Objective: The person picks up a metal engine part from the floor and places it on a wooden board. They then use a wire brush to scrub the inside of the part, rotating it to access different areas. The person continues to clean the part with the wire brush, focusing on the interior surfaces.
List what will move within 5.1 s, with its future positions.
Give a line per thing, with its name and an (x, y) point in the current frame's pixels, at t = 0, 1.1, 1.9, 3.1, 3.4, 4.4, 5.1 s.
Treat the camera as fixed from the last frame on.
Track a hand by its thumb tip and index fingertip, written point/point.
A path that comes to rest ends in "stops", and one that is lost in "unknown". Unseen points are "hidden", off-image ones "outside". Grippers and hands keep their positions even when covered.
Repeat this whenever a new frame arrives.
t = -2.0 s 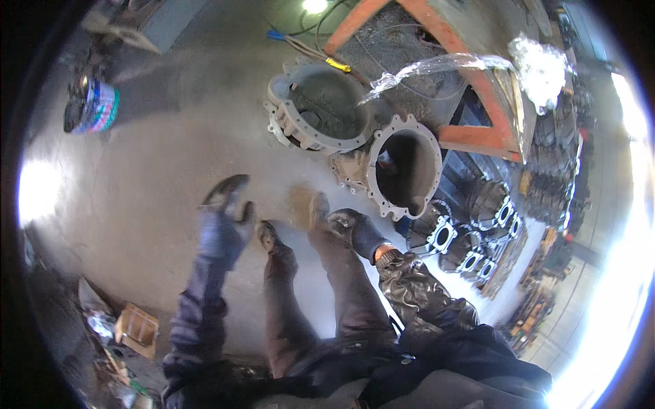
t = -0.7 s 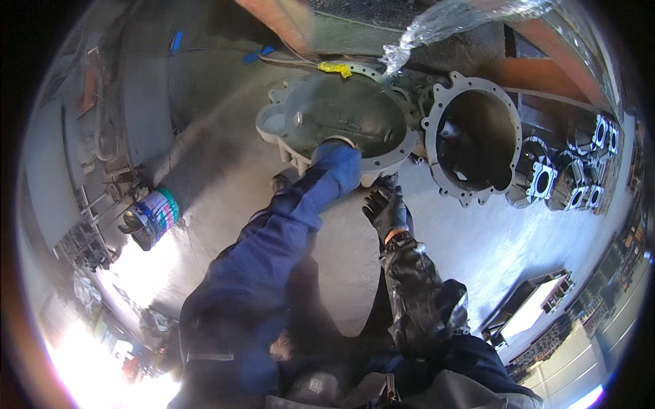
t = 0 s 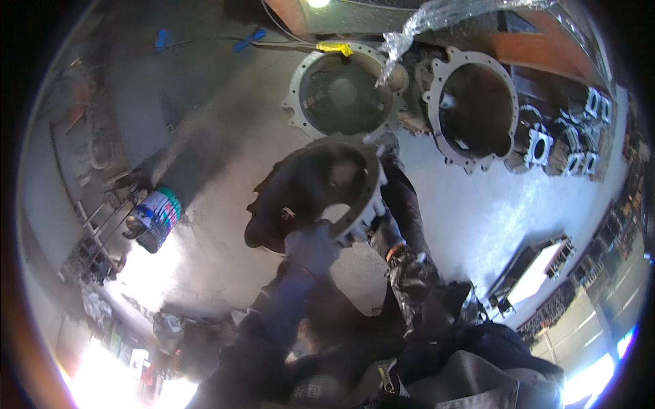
dark round flanged metal housing: (317, 194) (240, 161) (257, 166) (272, 175) (272, 175) (272, 175) hidden
gray ribbed bell housing: (343, 94) (343, 94) (342, 94) (372, 194) (373, 203) (423, 254) (519, 318)
left hand: (336, 243)/(333, 226) (262, 189)/(251, 182) (294, 188)/(283, 179) (360, 218)/(361, 215) (362, 221)/(361, 216) (391, 255)/(382, 237) (535, 335)/(534, 325)
right hand: (382, 202)/(366, 200) (345, 160)/(346, 155) (341, 147)/(345, 136) (389, 219)/(390, 210) (393, 227)/(378, 224) (439, 268)/(434, 254) (500, 326)/(502, 316)

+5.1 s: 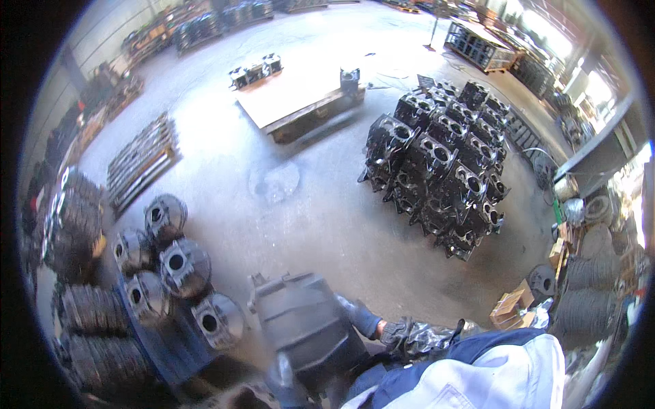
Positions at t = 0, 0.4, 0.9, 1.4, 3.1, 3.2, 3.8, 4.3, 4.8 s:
gray ribbed bell housing: (305, 325) (305, 188) (324, 95) (361, 60) (376, 33) (375, 39) (376, 54) (375, 50) (373, 49)
left hand: (283, 357)/(282, 350) (275, 186)/(275, 198) (304, 86)/(305, 91) (353, 47)/(351, 52) (371, 35)/(369, 41) (369, 43)/(368, 49) (376, 63)/(378, 67) (373, 66)/(368, 67) (378, 77)/(375, 79)
right hand: (339, 304)/(332, 295) (343, 195)/(338, 191) (353, 112)/(351, 117) (383, 81)/(376, 82) (384, 33)/(381, 36) (379, 37)/(377, 40) (379, 48)/(378, 51) stops

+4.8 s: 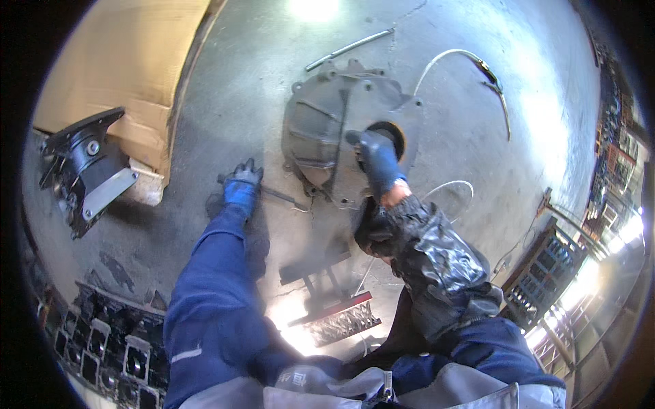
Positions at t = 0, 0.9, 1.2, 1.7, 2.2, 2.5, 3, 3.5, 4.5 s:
gray ribbed bell housing: (351, 133) (339, 138) (335, 158) (346, 197) (335, 197) (343, 191) stops
left hand: (258, 183)/(259, 171) (342, 104)/(346, 93) (270, 87)/(270, 79) (257, 309)/(280, 283) (219, 386)/(222, 386) (225, 393)/(232, 401) (279, 405)/outside (262, 396)/(276, 407) (234, 398)/(225, 391)
right hand: (348, 141)/(346, 140) (325, 143)/(326, 140) (317, 172)/(322, 161) (302, 254)/(302, 239) (358, 196)/(370, 175) (316, 196)/(332, 165) (345, 215)/(351, 190) (315, 159)/(333, 130) (386, 191)/(407, 173)

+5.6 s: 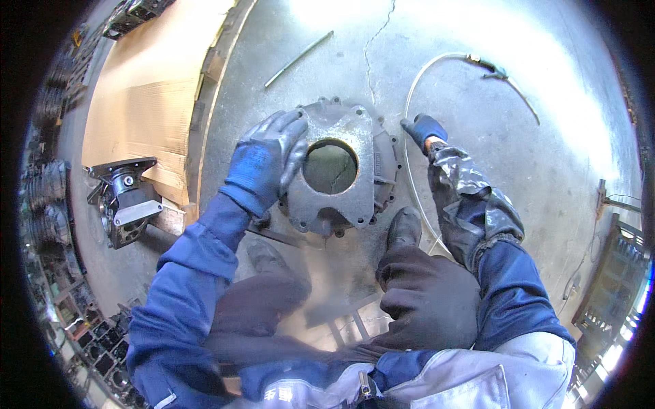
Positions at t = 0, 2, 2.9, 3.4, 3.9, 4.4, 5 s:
air blow gun with long metal nozzle and hose: (491, 69) (507, 228) (562, 166) (511, 244) stops
left hand: (298, 144)/(303, 122) (495, 237)/(508, 229) (534, 99)/(540, 87) (476, 186)/(494, 184) (364, 194)/(340, 166) (373, 217)/(360, 183) (355, 169)/(337, 139)
right hand: (405, 122)/(418, 123) (532, 246)/(522, 222) (564, 244)/(560, 233) (504, 285)/(500, 265) (506, 270)/(509, 264) (507, 274)/(509, 267) (508, 268)/(509, 261)

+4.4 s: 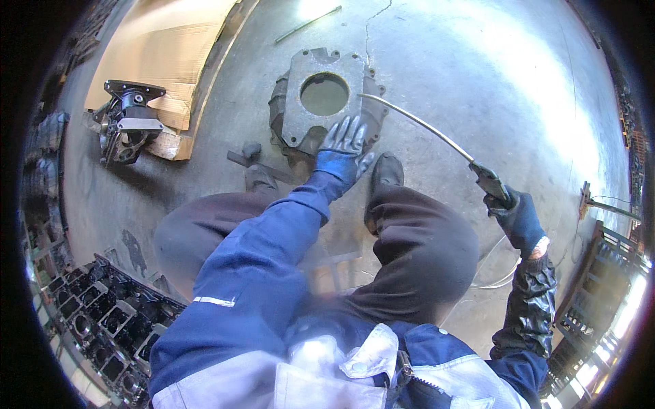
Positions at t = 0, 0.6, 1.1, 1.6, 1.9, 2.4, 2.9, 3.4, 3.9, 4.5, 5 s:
air blow gun with long metal nozzle and hose: (490, 183) (490, 180) (497, 165) (499, 165) (492, 164) (462, 139) (450, 155) (486, 182) (474, 187) (489, 199) (494, 197)
left hand: (368, 151)/(359, 120) (356, 108)/(344, 83) (355, 83)/(345, 57) (375, 107)/(377, 82) (373, 90)/(370, 63) (317, 93)/(314, 64) (301, 129)/(305, 100) (318, 148)/(325, 117) (312, 117)/(308, 86) (359, 161)/(361, 125) (370, 148)/(371, 115)
right hand: (490, 203)/(491, 200) (491, 198)/(491, 195) (493, 188)/(493, 184) (495, 182)/(495, 187) (492, 185)/(494, 185) (465, 159)/(470, 157) (460, 178)/(464, 174) (487, 199)/(492, 195) (480, 205)/(482, 198) (491, 214)/(493, 210) (493, 214)/(494, 208)

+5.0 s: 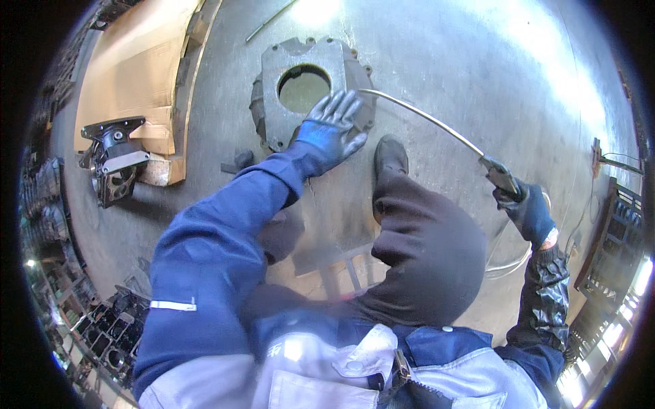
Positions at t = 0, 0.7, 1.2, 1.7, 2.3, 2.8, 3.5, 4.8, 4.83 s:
air blow gun with long metal nozzle and hose: (499, 175) (498, 159) (486, 146) (501, 146) (500, 176) (445, 159) (418, 163) hidden hidden
left hand: (361, 140)/(356, 104) (366, 116)/(363, 86) (305, 98)/(294, 66) (370, 109)/(353, 73) (291, 106)/(282, 82) (187, 153)/(185, 160) (78, 189)/(81, 195) (123, 188)/(126, 190) (124, 189)/(128, 191)
right hand: (499, 195)/(500, 187) (496, 180)/(494, 177) (485, 169)/(486, 168) (495, 167)/(491, 168) (491, 187)/(486, 187) (468, 159)/(473, 160) (371, 15)/(383, 25) (118, 149)/(129, 134) (119, 152)/(127, 137)

